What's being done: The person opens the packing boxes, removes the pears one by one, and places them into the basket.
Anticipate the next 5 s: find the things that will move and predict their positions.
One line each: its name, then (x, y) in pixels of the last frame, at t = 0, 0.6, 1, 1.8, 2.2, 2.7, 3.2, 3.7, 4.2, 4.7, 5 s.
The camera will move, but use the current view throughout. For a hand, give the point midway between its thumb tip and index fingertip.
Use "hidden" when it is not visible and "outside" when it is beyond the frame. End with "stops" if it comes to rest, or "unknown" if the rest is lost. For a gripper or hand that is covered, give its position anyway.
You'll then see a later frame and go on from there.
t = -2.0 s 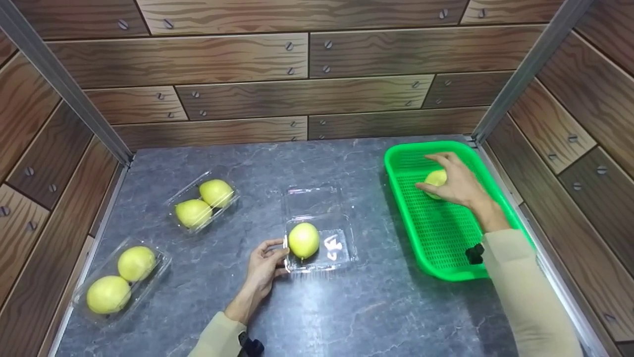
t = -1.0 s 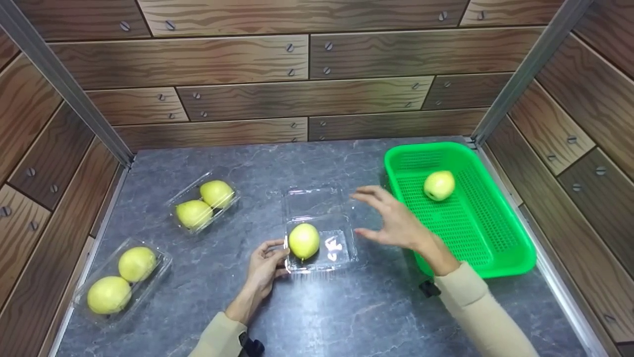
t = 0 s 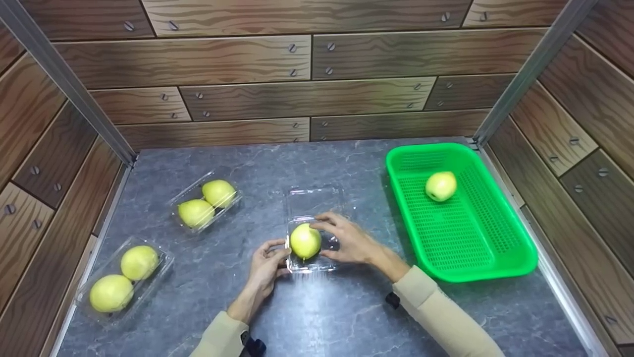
yellow pear: (305, 241) (305, 241) (305, 242) (307, 244) (311, 241) (328, 230) (353, 228) (381, 216) (402, 203) (416, 188) (427, 182)
right hand: (325, 243) (320, 247) (315, 249) (313, 251) (319, 246) (336, 237) (360, 236) (385, 225) (406, 212) (419, 196) (427, 189)

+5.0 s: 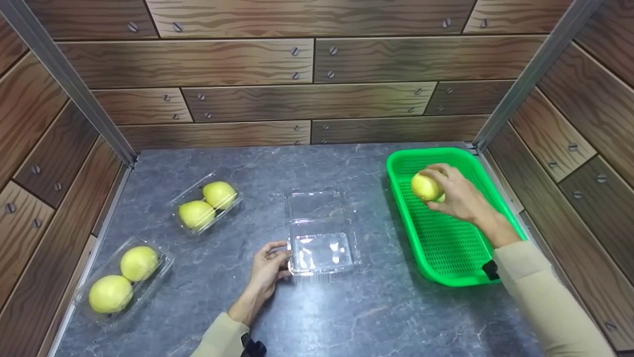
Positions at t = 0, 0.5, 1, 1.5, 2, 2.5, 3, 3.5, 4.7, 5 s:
yellow pear: (427, 185) (425, 188) (417, 193) (413, 195) (411, 194) (417, 195) stops
right hand: (428, 193) (426, 196) (419, 199) (415, 200) (414, 199) (421, 201) (423, 194) (406, 200) (354, 256) (344, 266)

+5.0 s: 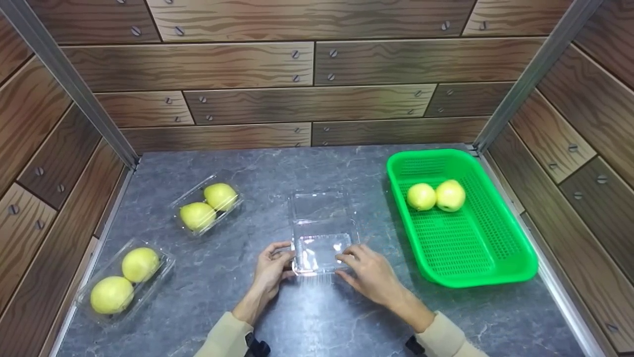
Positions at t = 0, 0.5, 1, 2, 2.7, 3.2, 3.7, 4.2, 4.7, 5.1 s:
open clear plastic clamshell box: (324, 233) (324, 232) (328, 230) (335, 212) (345, 199) (349, 191) (351, 185) stops
left hand: (305, 252) (307, 251) (311, 248) (322, 231) (330, 216) (334, 206) (337, 200) (337, 198) (329, 199) (313, 199)
right hand: (344, 268) (341, 274) (345, 270) (358, 248) (366, 232) (370, 224) (373, 217) (373, 215) (372, 213) (362, 216)

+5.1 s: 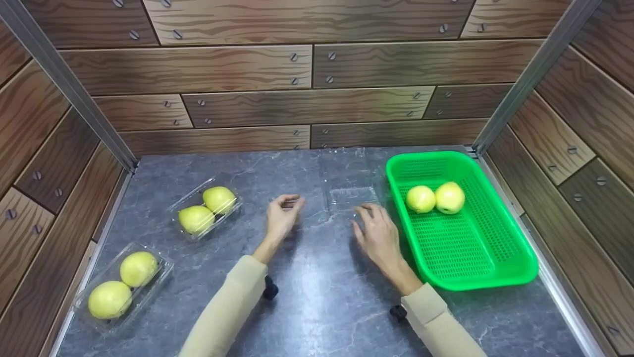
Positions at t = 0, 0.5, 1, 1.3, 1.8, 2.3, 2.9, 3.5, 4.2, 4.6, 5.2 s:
closed clear plastic box with two pears: (207, 210) (207, 210) (207, 210) (207, 210) (208, 210) (215, 211) (234, 216) (246, 221) (257, 225) (265, 230) (277, 236)
left hand: (312, 202) (274, 204) (232, 213) (222, 214) (222, 220) (229, 224) (247, 231) (259, 236) (267, 240) (274, 244) (284, 252)
right hand: (362, 219) (341, 226) (323, 234) (303, 234) (288, 234) (285, 231) (276, 223) (278, 229) (286, 234) (293, 239) (304, 248)

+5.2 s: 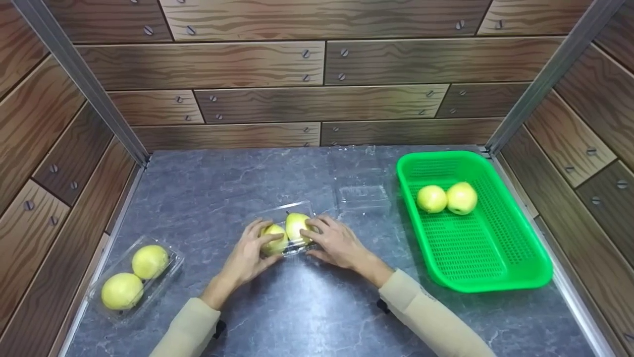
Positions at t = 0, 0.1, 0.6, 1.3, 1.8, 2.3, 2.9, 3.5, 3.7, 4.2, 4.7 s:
closed clear plastic box with two pears: (286, 233) (289, 234) (298, 242) (305, 249) stops
left hand: (293, 249) (295, 250) (304, 258) (311, 264) (311, 267) (307, 267) (295, 250) (294, 254) (292, 250) (274, 262) (292, 273)
right hand: (313, 246) (315, 248) (325, 256) (333, 265) (335, 269) (333, 273) (339, 273) (342, 272) (339, 276) (347, 267) (348, 264)

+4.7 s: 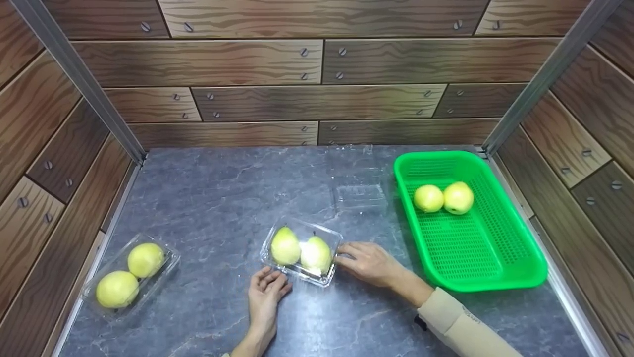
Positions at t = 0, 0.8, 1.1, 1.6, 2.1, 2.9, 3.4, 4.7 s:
left hand: (288, 272) (298, 273) (300, 272) (299, 269) stops
right hand: (345, 263) (348, 262) (347, 263) (344, 265) (346, 261) (340, 272) stops

